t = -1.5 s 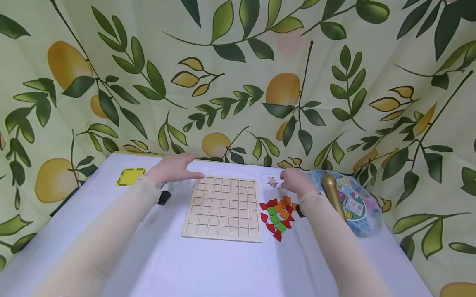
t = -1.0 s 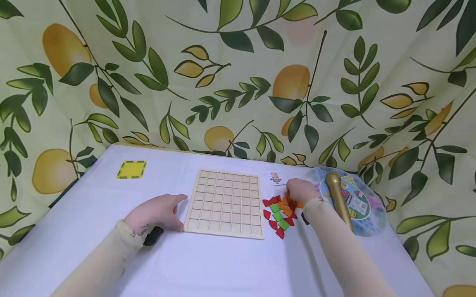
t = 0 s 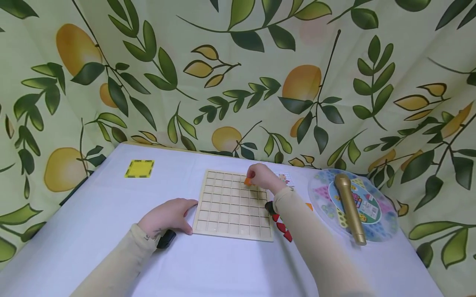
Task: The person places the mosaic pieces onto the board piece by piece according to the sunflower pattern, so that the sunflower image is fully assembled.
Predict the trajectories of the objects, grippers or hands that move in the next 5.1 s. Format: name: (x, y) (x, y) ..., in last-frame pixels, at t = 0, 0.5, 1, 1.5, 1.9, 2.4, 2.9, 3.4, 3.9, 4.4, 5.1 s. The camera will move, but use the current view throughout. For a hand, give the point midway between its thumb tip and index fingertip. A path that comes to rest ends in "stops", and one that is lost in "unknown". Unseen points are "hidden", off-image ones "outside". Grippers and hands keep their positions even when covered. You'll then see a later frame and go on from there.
orange square tile: (248, 181) (237, 183) stops
red triangle tile: hidden hidden hidden hidden hidden (288, 198) (265, 178) (232, 175) (225, 178) (225, 179) (228, 182)
right hand: (252, 181) (240, 183) (238, 184) (258, 178) (287, 200) (288, 203) (264, 182) (235, 177) (229, 183) stops

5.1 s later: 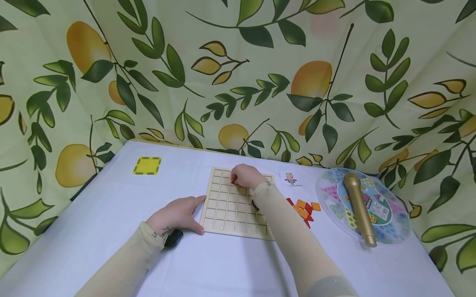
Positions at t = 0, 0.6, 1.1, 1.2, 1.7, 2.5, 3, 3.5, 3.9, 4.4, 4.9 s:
red triangle tile: hidden hidden hidden hidden (309, 205) (307, 202) (303, 199) (264, 180) (252, 182) stops
right hand: (236, 183) (239, 173) (288, 187) (297, 195) (309, 208) (310, 205) (305, 201) (268, 182) (255, 184) (254, 184) (257, 182)

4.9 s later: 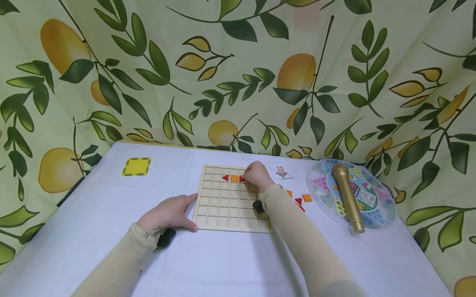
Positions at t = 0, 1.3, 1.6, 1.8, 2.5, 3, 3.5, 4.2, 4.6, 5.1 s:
orange round tile: (287, 200) (287, 200) (287, 199) (286, 196) (283, 191) (242, 185) (233, 185) stops
right hand: (247, 177) (287, 203) (287, 201) (286, 198) (285, 198) (245, 187) (237, 187) (238, 187) (238, 187) (240, 184)

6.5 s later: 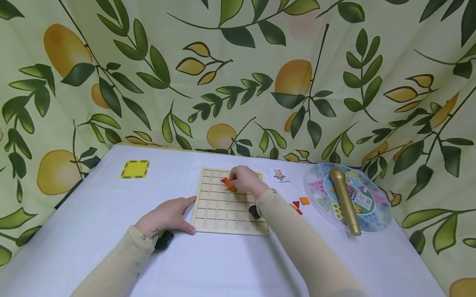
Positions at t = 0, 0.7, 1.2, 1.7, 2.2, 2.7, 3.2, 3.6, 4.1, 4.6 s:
orange square tile: (305, 200) (305, 200) (303, 199) (300, 197) (298, 196) (250, 185) (242, 188) stops
right hand: (234, 184) (227, 186) (268, 182) unknown

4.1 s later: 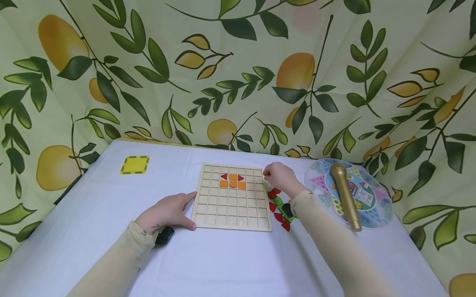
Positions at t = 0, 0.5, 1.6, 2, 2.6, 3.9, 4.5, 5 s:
orange square tile: hidden (291, 204) (242, 189) (232, 192) stops
red triangle tile: (296, 199) (296, 199) (296, 199) (296, 199) (296, 199) (294, 197) (270, 184) (242, 192)
right hand: (266, 179) (291, 205) (244, 190) (234, 192) (236, 191) (294, 202) (272, 189) (245, 193)

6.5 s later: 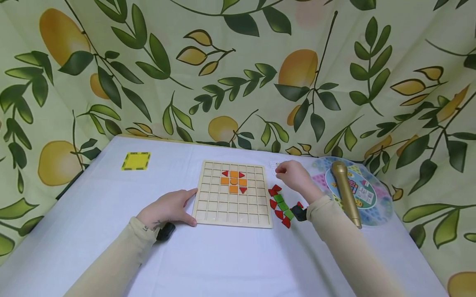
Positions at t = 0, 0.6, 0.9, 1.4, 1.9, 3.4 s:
red triangle tile: (300, 205) (299, 205) (298, 204) (272, 186) (230, 181) (224, 187)
right hand: (278, 176) (302, 205) (301, 207) (273, 189) (232, 184) (227, 191)

